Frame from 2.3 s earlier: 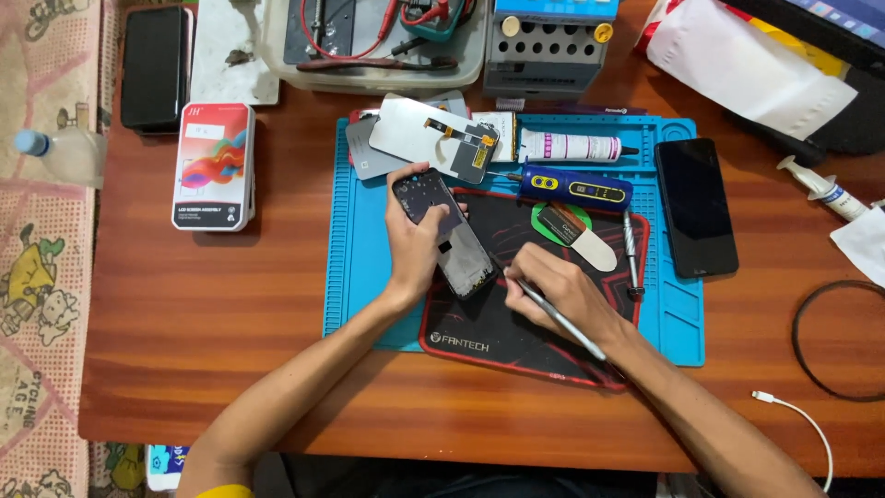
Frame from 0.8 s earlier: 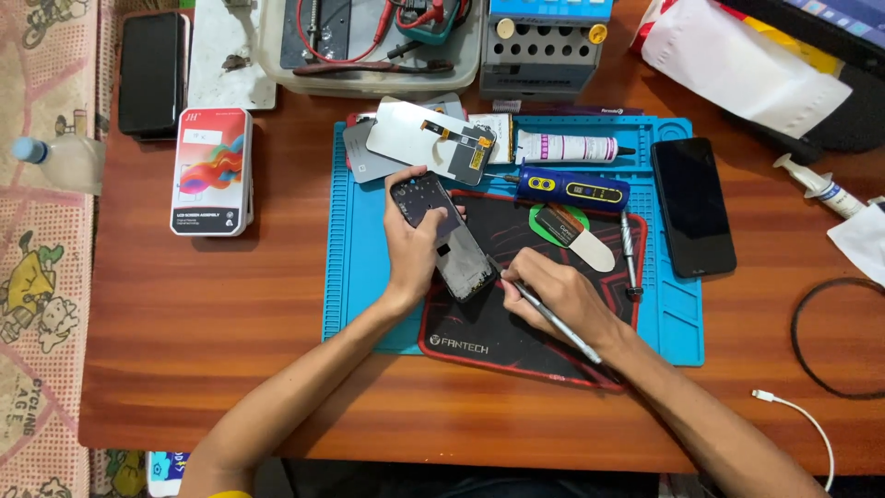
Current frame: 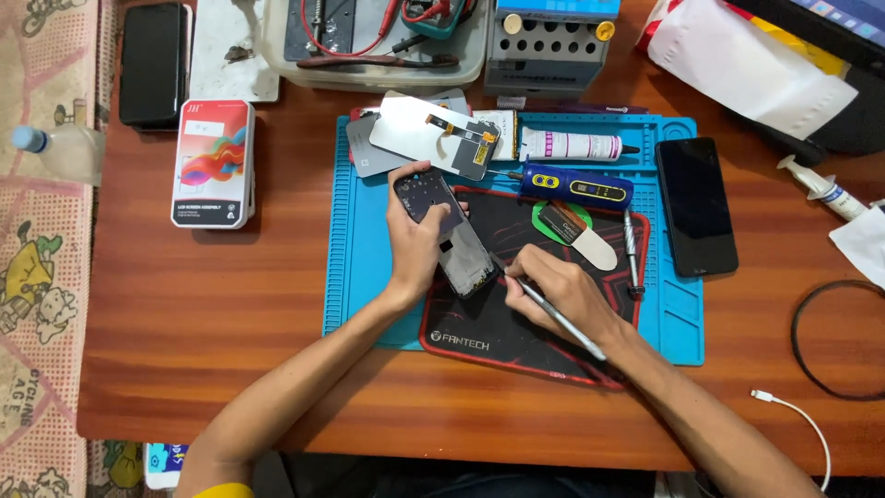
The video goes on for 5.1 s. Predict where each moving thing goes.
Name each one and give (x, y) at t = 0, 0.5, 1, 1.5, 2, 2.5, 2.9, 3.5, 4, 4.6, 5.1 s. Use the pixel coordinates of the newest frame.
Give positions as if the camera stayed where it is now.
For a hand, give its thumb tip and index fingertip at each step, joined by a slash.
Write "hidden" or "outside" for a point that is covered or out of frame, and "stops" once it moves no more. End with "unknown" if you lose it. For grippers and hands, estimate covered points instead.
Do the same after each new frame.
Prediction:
disassembled phone frame: (445, 232) (446, 232) (445, 233) (446, 233) (446, 232) (445, 234) (448, 237) (464, 255) stops
left hand: (441, 206)/(427, 164) (442, 206)/(426, 165) (442, 206)/(426, 166) (441, 206)/(425, 165) (442, 206)/(427, 165) (442, 206)/(427, 166) (446, 209)/(428, 166) (460, 224)/(453, 184) stops

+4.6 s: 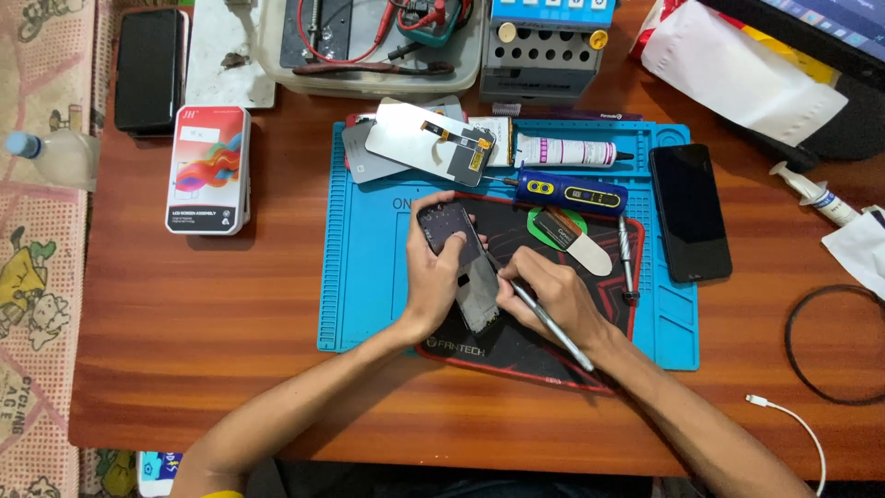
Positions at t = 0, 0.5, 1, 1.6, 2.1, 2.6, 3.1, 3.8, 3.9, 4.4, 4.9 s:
silver precision knife: (545, 318) (544, 318) (540, 310) (534, 303) (543, 319) (547, 320) (541, 307) (535, 323) (538, 330) (543, 310) (539, 304)
right hand: (500, 280)/(506, 281) (501, 278)/(507, 281) (500, 273)/(502, 274) (495, 268)/(496, 269) (502, 278)/(506, 280) (502, 280)/(506, 281) (500, 270)/(499, 271) (491, 276)/(490, 274) (493, 283)/(495, 281) (500, 278)/(497, 270) (500, 268)/(502, 263)

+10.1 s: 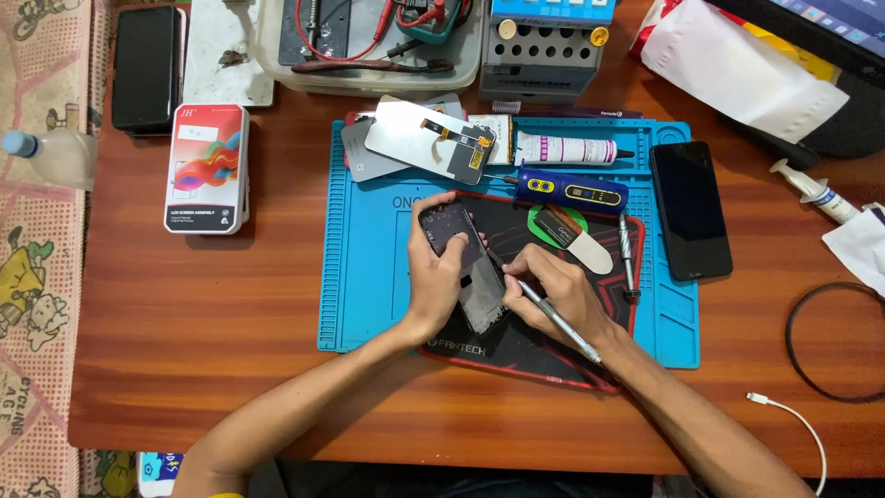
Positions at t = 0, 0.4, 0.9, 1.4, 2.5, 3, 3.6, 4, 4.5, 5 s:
disassembled phone frame: (463, 266) (463, 267) (463, 266) (464, 267) (472, 281) stops
left hand: (458, 235)/(452, 196) (458, 235)/(451, 196) (459, 236)/(452, 196) (459, 235)/(453, 198) (464, 236)/(460, 211) stops
right hand: (505, 277)/(511, 276) (505, 278)/(508, 277) (504, 274)/(507, 273) (504, 274)/(508, 272) (502, 268)/(506, 268) (500, 261)/(501, 259) (505, 269)/(510, 270) (503, 264)/(508, 263) (507, 273)/(512, 274) (511, 283)/(516, 284)

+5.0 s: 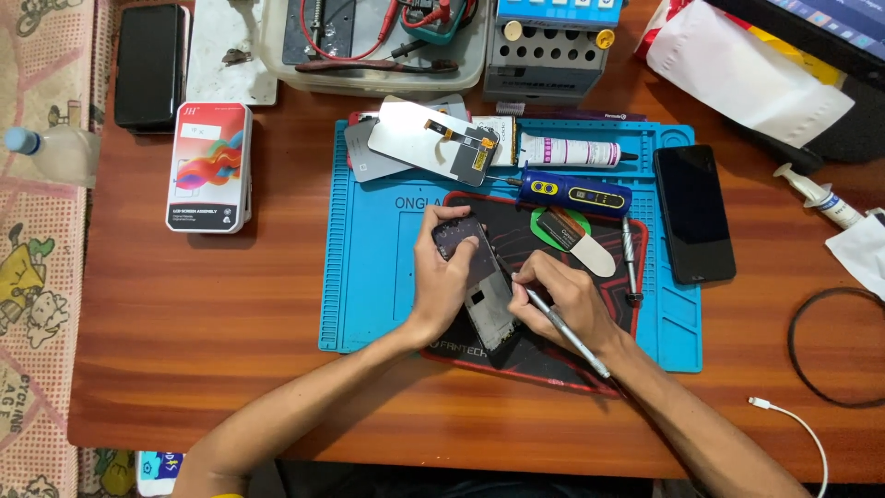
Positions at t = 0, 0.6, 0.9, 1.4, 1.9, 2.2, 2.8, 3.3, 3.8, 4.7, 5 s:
disassembled phone frame: (476, 282) (476, 282) (476, 281) (463, 268) (456, 264) (457, 265) (461, 269) (472, 279) (476, 284) stops
silver precision knife: (560, 325) (554, 318) (555, 316) (564, 319) (547, 329) (547, 328) (546, 324) (544, 322) (550, 325) (541, 309) (556, 308)
left hand: (470, 238)/(469, 214) (470, 237)/(468, 214) (470, 238)/(466, 213) (451, 225)/(441, 204) (445, 223)/(434, 202) (442, 224)/(432, 203) (449, 233)/(439, 208) (457, 247)/(449, 221) (464, 252)/(460, 224) (468, 256)/(468, 226) (470, 255)/(468, 226)
right hand: (513, 285)/(519, 286) (509, 275)/(511, 277) (510, 276)/(512, 278) (510, 278)/(511, 273) (500, 285)/(501, 279) (500, 286)/(503, 281) (501, 283)/(502, 279) (501, 279)/(502, 279) (504, 280)/(509, 281) (497, 262)/(500, 263) (513, 260)/(510, 254)

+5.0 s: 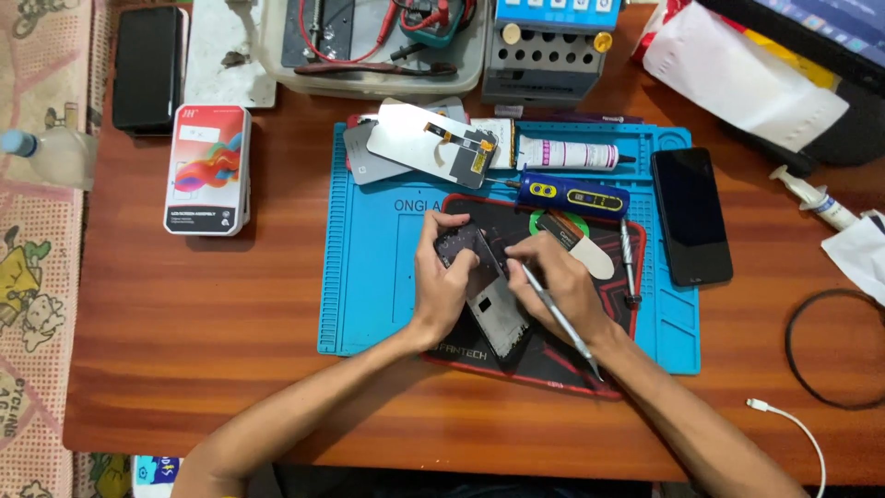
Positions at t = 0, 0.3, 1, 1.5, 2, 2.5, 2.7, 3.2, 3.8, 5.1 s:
right hand: (512, 262)/(509, 256) (515, 276)/(506, 264) (513, 284)/(518, 274) (511, 285)/(515, 277) (502, 265)/(505, 260) (511, 284)/(515, 284) (507, 269)/(509, 269) (513, 284)/(515, 284) (511, 280)/(513, 279) (510, 266)/(512, 265)

